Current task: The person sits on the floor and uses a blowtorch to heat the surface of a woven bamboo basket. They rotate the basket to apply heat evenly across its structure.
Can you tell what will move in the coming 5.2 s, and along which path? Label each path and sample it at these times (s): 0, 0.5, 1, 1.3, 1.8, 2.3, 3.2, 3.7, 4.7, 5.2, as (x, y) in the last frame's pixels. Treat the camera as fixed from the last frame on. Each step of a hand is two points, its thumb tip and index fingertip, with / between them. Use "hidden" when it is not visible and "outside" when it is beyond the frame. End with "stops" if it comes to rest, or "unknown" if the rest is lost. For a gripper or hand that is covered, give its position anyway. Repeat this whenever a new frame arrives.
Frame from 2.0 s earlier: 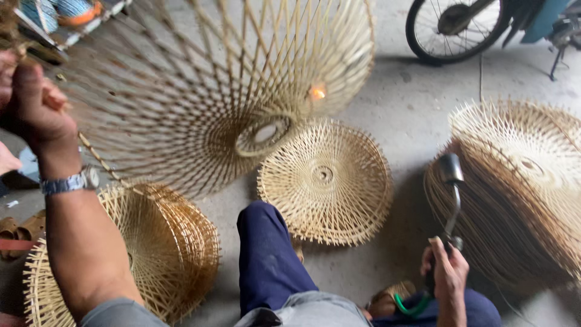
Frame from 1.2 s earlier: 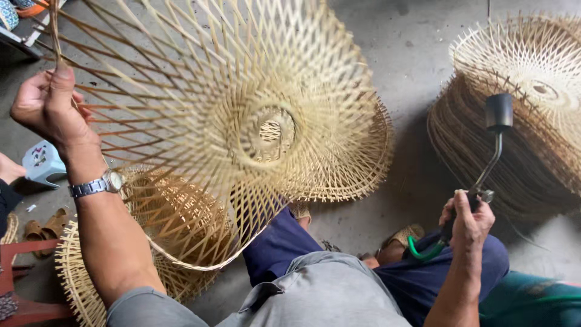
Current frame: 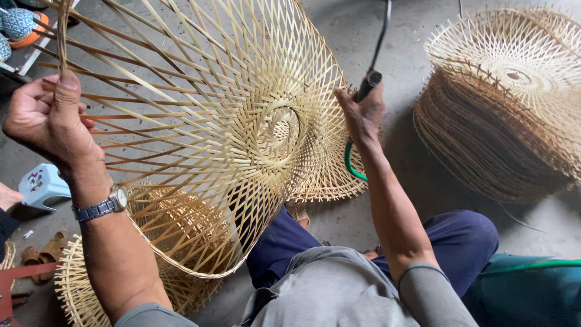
gas blowtorch with green hose: (377, 56) (384, 80) (413, 121) (390, 128) (370, 138) (380, 134) (380, 133) (391, 137) (395, 141) (409, 122)
round woven bamboo basket: (247, 118) (242, 123) (234, 122) (246, 114) (257, 82) (272, 86) (290, 93) (291, 90) (261, 67) (259, 70)
left hand: (70, 73)/(61, 80) (66, 84)/(55, 86) (51, 77)/(49, 85) (58, 46)/(50, 56) (81, 14)/(71, 29) (117, 47)/(114, 63) (178, 75)/(169, 85) (163, 68)/(157, 80) (105, 85)/(115, 102) (93, 84)/(104, 105)
right hand: (336, 89)/(360, 83) (367, 110)/(368, 112) (404, 144)/(402, 157) (391, 159)/(385, 169) (377, 168)/(375, 178) (381, 163)/(378, 179) (384, 160)/(383, 174) (399, 163)/(400, 181) (403, 167)/(403, 185) (407, 146)/(407, 163)

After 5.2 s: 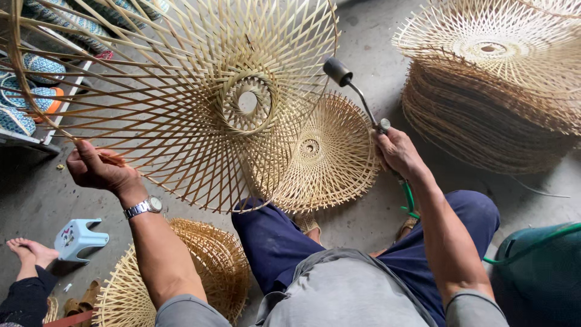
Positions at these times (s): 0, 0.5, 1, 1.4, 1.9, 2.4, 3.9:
gas blowtorch with green hose: (369, 111) (364, 136) (355, 132) (354, 130) (360, 122) (344, 143) (352, 139)
round woven bamboo basket: (222, 95) (220, 86) (219, 72) (220, 71) (214, 69) (208, 74) (243, 76)
left hand: (76, 142)/(91, 158) (64, 130)/(81, 143) (58, 116)/(78, 134) (53, 111)/(75, 130) (49, 113)/(67, 124) (45, 116)/(67, 135) (107, 103)/(116, 121)
right hand: (373, 133)/(377, 150) (370, 159)/(377, 175) (367, 152)/(373, 166) (364, 156)/(369, 169) (370, 145)/(375, 159) (358, 160)/(369, 174) (368, 159)/(377, 173)

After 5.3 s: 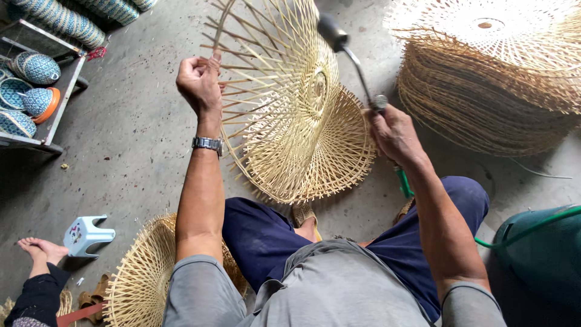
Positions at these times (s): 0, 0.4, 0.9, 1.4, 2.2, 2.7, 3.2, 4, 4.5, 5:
gas blowtorch with green hose: (364, 84) (353, 81) (326, 119) (313, 143) (319, 159) (330, 159) (332, 156) (333, 155) (342, 139) (356, 124)
round woven bamboo basket: (290, 91) (289, 113) (276, 101) (270, 68) (238, 74) hidden hidden (188, 72) (195, 66) (210, 71)
left hand: (216, 53)/(209, 64) (244, 61)/(244, 64) (233, 52)/(236, 59) (188, 36)/(195, 41) (120, 35)/(122, 58) unknown
right hand: (369, 113)/(365, 119) (359, 112)/(359, 124) (341, 143)/(348, 159) (334, 165)/(341, 176) (340, 176)/(346, 187) (351, 183)/(361, 197) (348, 177)/(359, 191) (349, 169)/(359, 184) (353, 153)/(361, 170) (364, 140)/(371, 157)

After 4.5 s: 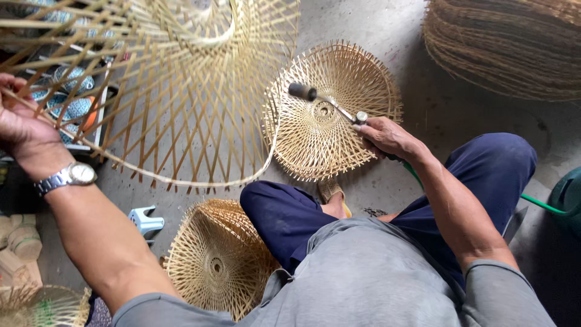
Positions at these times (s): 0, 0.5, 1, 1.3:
gas blowtorch with green hose: (343, 111) (357, 93) (347, 83) (347, 78)
round woven bamboo basket: (186, 59) (200, 62) (219, 55) (226, 52)
left hand: outside/(4, 86) (5, 83)/(12, 82) (55, 62)/(58, 62) (74, 53)/(77, 51)
right hand: (357, 125)/(368, 142) (368, 109)/(377, 126) (366, 106)/(376, 123) (365, 102)/(376, 118)

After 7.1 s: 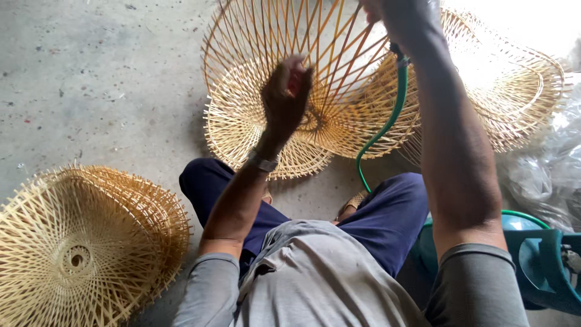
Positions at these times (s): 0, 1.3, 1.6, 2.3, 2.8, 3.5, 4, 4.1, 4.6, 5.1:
gas blowtorch with green hose: (396, 32) (465, 17) (487, 64) (378, 121) (388, 122) (364, 36) (399, 37) (378, 43) (334, 28) (390, 38)
round woven bamboo basket: (313, 82) (336, 94) (312, 82) (269, 69) (283, 72) (316, 44) (284, 35) (270, 28) (261, 37) (268, 38)
left hand: (310, 70)/(305, 60) outside outside outside outside outside outside outside outside outside
right hand: outside/(362, 2) (429, 29)/(435, 20) (455, 93)/(454, 95) (368, 150)/(367, 154) (372, 147)/(371, 151) (359, 74)/(358, 80) (380, 75)/(379, 82) (373, 80)/(374, 87) (340, 72)/(345, 77) (377, 76)/(376, 85)

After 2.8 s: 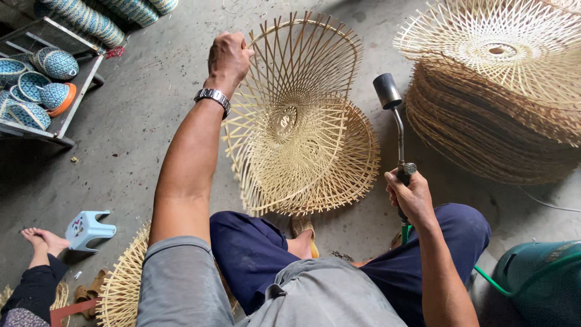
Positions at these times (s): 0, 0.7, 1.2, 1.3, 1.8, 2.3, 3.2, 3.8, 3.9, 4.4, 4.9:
gas blowtorch with green hose: (400, 144) (333, 79) (369, 69) (349, 80) (298, 84) (363, 70) (391, 47) (419, 70) (418, 77) (406, 102) (376, 135)
round woven bamboo basket: (289, 118) (299, 94) (268, 96) (254, 95) (250, 104) (255, 104) (258, 94) (248, 83) (246, 78) (236, 74) (223, 76)
left hand: (250, 51)/(240, 54) (209, 27)/(210, 34) (177, 34)/(178, 38) (166, 38)/(167, 42) (155, 52)/(157, 54) (133, 67)/(140, 71) (117, 90)/(124, 92) (110, 104)/(114, 106) (108, 107)/(114, 107) (103, 117)/(108, 118) (96, 119)/(102, 120)
right hand: (388, 174)/(390, 177) (338, 114)/(342, 117) (360, 109)/(365, 114) (354, 116)/(360, 120) (315, 120)/(324, 121) (361, 108)/(366, 115) (389, 84)/(397, 93) (413, 100)/(422, 108) (414, 108)/(422, 117) (401, 137)/(412, 148) (377, 162)/(386, 172)

